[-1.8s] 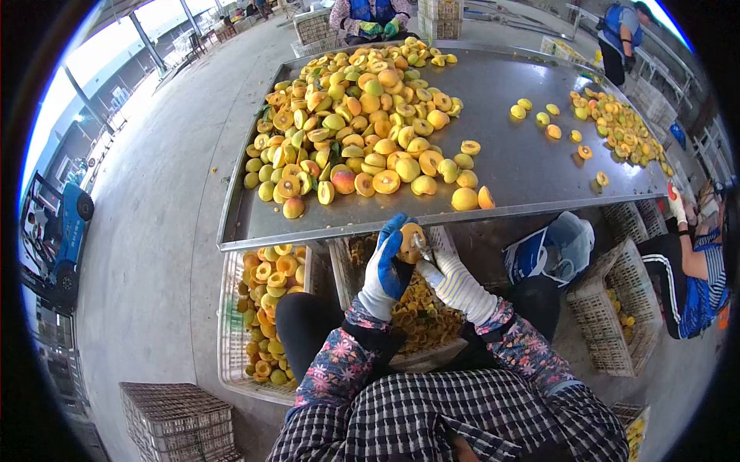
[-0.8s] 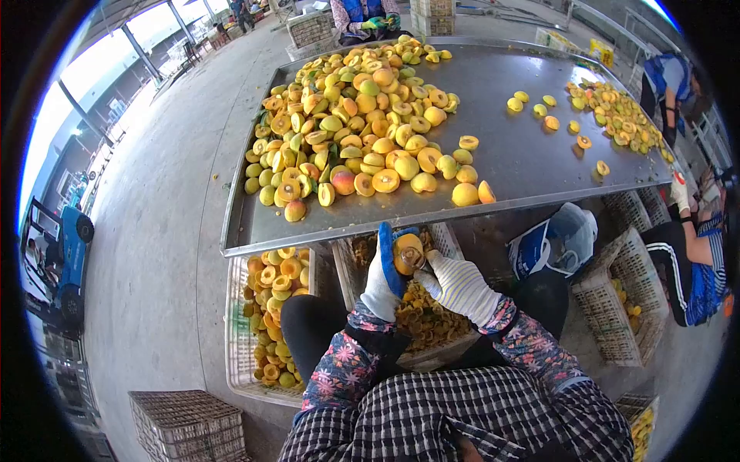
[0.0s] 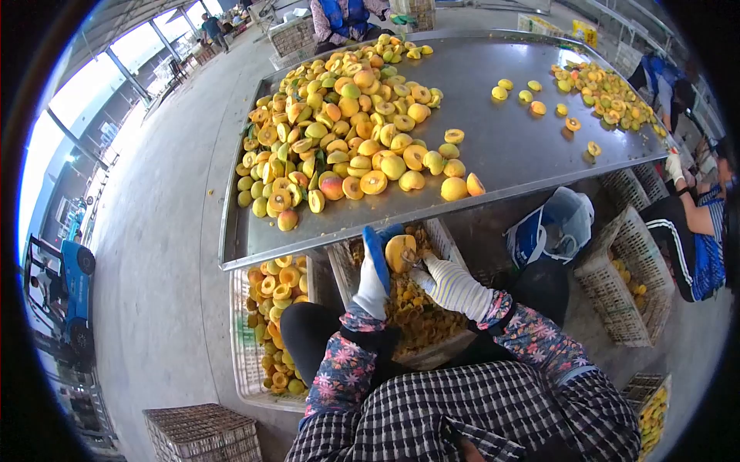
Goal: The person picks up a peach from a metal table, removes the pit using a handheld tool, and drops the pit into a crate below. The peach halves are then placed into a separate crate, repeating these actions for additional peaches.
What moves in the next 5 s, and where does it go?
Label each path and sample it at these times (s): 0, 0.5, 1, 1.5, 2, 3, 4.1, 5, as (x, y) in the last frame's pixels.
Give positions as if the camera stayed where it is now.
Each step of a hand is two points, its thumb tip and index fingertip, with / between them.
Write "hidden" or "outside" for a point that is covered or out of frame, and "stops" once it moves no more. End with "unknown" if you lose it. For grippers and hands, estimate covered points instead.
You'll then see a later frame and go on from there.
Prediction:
metal pitting tool: (413, 260) (412, 270) (411, 276) (417, 269) (427, 299) (424, 268) (410, 271) (418, 268)
yellow-orange peach half: (373, 182) (373, 182) (373, 182) (373, 182) (373, 182) (362, 204) (405, 245) (416, 253)
left hand: (384, 235)/(396, 226) (377, 228)/(406, 238) (403, 241)/(414, 248) (396, 229)/(414, 238) (295, 229)/(288, 227) (353, 192)/(354, 187) (388, 235)/(396, 232) (415, 240)/(416, 231)
right hand: (416, 276)/(422, 262) (413, 279)/(419, 271) (411, 282)/(416, 299) (425, 272)/(420, 299) (438, 312)/(439, 301) (431, 285)/(430, 266) (407, 282)/(413, 291) (418, 280)/(418, 291)

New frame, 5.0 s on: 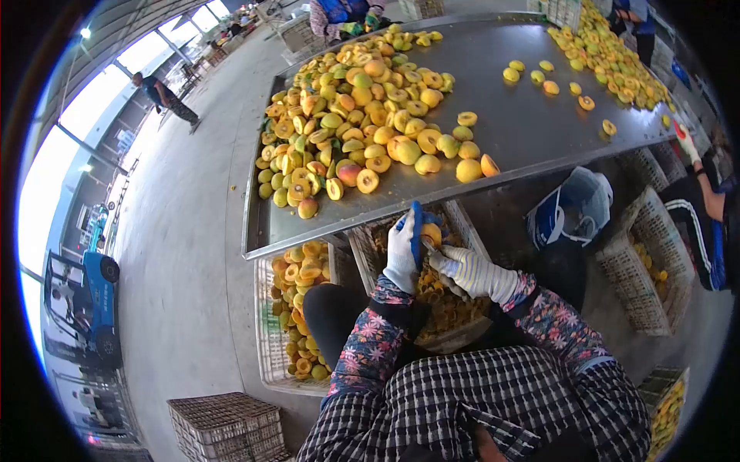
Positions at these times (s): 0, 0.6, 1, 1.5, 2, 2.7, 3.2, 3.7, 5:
metal pitting tool: (431, 248) (427, 258) (458, 277) (445, 278) (426, 232) (420, 253) (418, 251) (419, 251) (439, 277)
yellow-orange peach half: (430, 234) (419, 225) hidden hidden hidden hidden hidden hidden hidden
orange peach half: (368, 180) (368, 180) (368, 180) (370, 179) (389, 210) (412, 240) (408, 238) (413, 243) hidden
left hand: (427, 221)/(429, 212) (393, 201)/(412, 198) (328, 224)/(314, 220) (379, 185)/(365, 168) (365, 195)/(383, 184) (417, 233)/(394, 207) (379, 220)/(405, 217) (386, 210)/(418, 224) (386, 166)/(366, 156)
right hand: (431, 260)/(433, 271) (443, 269)/(442, 273) (463, 288)/(471, 279) (453, 289)/(464, 277) (432, 250)/(435, 240) (428, 265)/(436, 250) (418, 265)/(422, 253) (422, 261)/(423, 278) (447, 289)/(452, 279)

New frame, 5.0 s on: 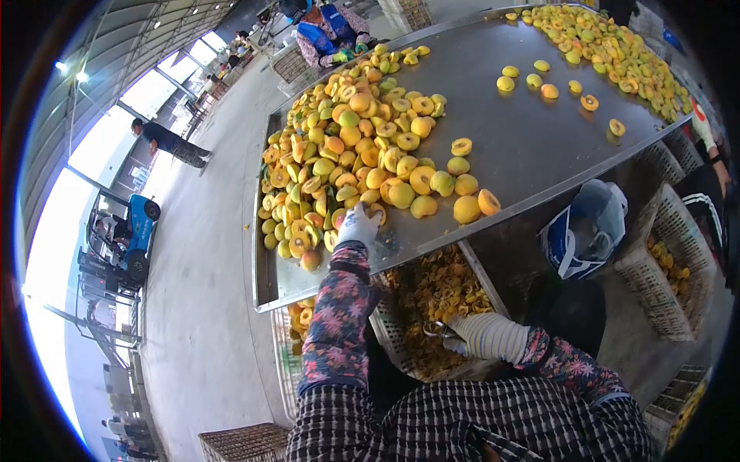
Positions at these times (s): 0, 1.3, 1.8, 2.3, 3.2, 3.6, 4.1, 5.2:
metal pitting tool: (438, 330) (416, 304) (411, 317) (414, 321) (443, 328) (424, 301) (415, 303) (423, 310)
yellow peach half: (375, 214) (410, 292) (408, 303) (414, 302) hidden hidden hidden hidden
yellow-green peach half: (331, 239) (331, 239) (331, 239) (331, 239) (334, 234) (375, 256) (407, 293) (415, 299)
left hand: (379, 215)/(359, 205) (385, 279)/(405, 271) (379, 283)/(410, 282) (391, 273)/(411, 279) (348, 238)/(329, 231) (364, 251)/(365, 235) (383, 274)/(404, 271) (394, 276)/(423, 285)
right hand: (446, 343)/(453, 329) (425, 324)/(430, 301) (410, 331)/(420, 330) (427, 321)/(424, 347) (451, 342)/(451, 331) (428, 323)/(429, 307) (424, 320)/(435, 303) (419, 327)/(422, 307)

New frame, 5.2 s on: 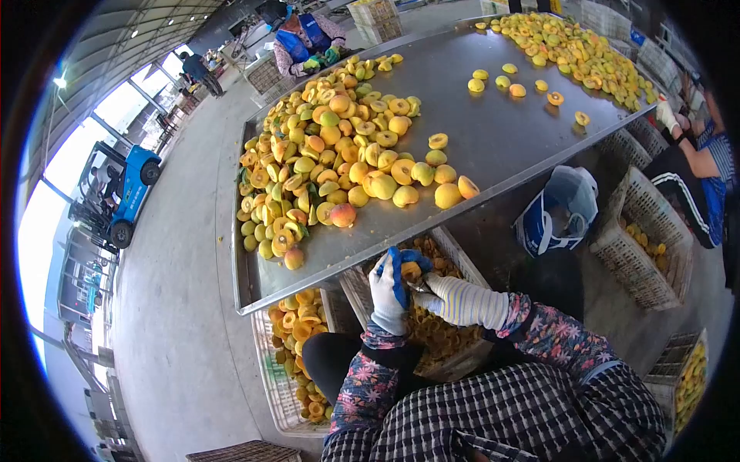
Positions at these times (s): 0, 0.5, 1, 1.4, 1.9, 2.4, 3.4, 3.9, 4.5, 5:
metal pitting tool: (419, 284) (422, 275) (427, 296) (445, 311) (434, 294) (447, 311) (404, 271) (408, 273) (409, 276) (409, 285)
yellow-green peach half: (410, 273) (420, 262) (400, 267) (326, 283) (384, 267) hidden hidden hidden hidden hidden
red-blushed peach half: (342, 215) (342, 215) (342, 215) (342, 215) (342, 215) (342, 215) (391, 268) (399, 268) stops
left hand: (389, 249)/(417, 259) (401, 237)/(424, 244) (378, 243)/(395, 246) (315, 261)/(327, 264) (387, 259)/(375, 242) (317, 226)/(306, 219) (351, 256)/(380, 240) (372, 257)/(392, 244) (366, 253)/(388, 248) (363, 261)/(384, 249)
right hand: (417, 301)/(416, 283) (426, 286)/(428, 306) (439, 308)/(435, 320) (451, 320)/(453, 305) (445, 303)/(450, 291) (453, 321)/(457, 308) (412, 290)/(422, 274) (413, 292)/(422, 272) (418, 291)/(428, 276) (415, 301)/(424, 282)

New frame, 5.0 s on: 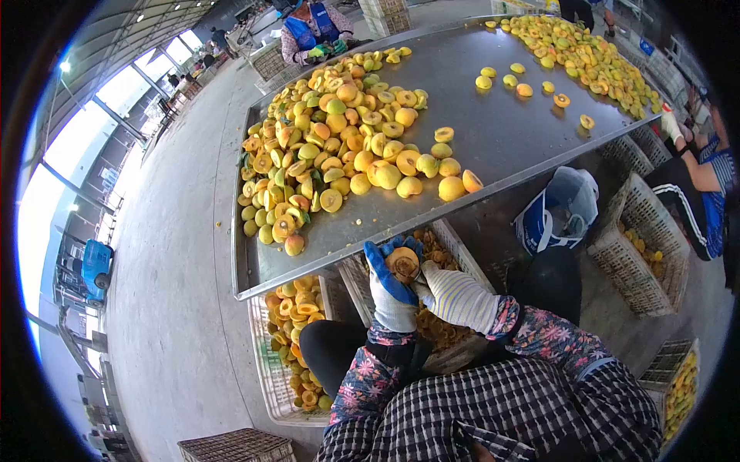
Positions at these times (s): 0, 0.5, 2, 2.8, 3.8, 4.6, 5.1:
metal pitting tool: (412, 275) (412, 276) (446, 290) (408, 259) (409, 272) stops
red-blushed peach half: (402, 263) (403, 266) (315, 318) stops
yellow peach half: (409, 187) (409, 187) (415, 185) (398, 251) (399, 261) (401, 259) (402, 267)
left hand: (368, 249)/(388, 238) (370, 242)/(400, 245) (427, 189)/(411, 172) (363, 244)/(388, 230) (371, 248)/(395, 242) (373, 249)/(403, 246) (378, 253)/(401, 246)
right hand: (418, 291)/(427, 272) (418, 284)/(423, 293) (458, 298)/(456, 288) (415, 278)/(424, 257) (422, 287)/(426, 271) (415, 289)/(417, 277) (414, 286)/(412, 290)

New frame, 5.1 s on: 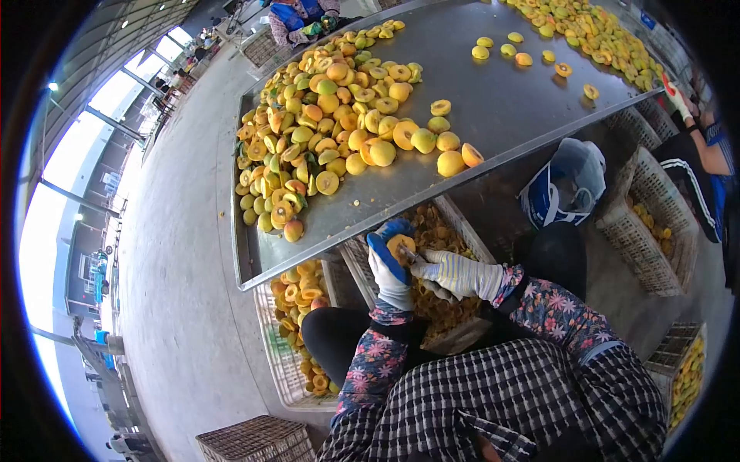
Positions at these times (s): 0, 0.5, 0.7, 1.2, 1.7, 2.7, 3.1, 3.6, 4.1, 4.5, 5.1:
metal pitting tool: (409, 258) (415, 266) (423, 266) (446, 290) (428, 282) (402, 246) (404, 259) (404, 258) (412, 264) (427, 269) (438, 278)
yellow peach half: (400, 248) (410, 251) (419, 249) hidden hidden hidden hidden hidden hidden hidden hidden
large yellow peach half: (383, 154) (383, 154) (383, 154) (383, 154) (382, 151) (393, 242) (396, 247) (399, 247) (411, 252) (390, 246) hidden
left hand: (373, 237)/(398, 227) (403, 227)/(420, 233) (417, 224)/(431, 232) (331, 250)/(319, 255) (388, 159)/(372, 136) (355, 227)/(379, 219) (375, 237)/(393, 229) (366, 230)/(393, 227) (398, 226)/(420, 237) (379, 224)/(392, 227) (376, 151)/(359, 136)
right hand: (412, 269)/(411, 272) (426, 269)/(428, 288) (427, 270)/(429, 290) (455, 301)/(459, 288) (444, 294)/(431, 274) (410, 267)/(416, 248) (416, 271)/(421, 254) (411, 278)/(417, 258) (416, 276)/(415, 292) (438, 282)/(435, 299) (455, 292)/(440, 266)

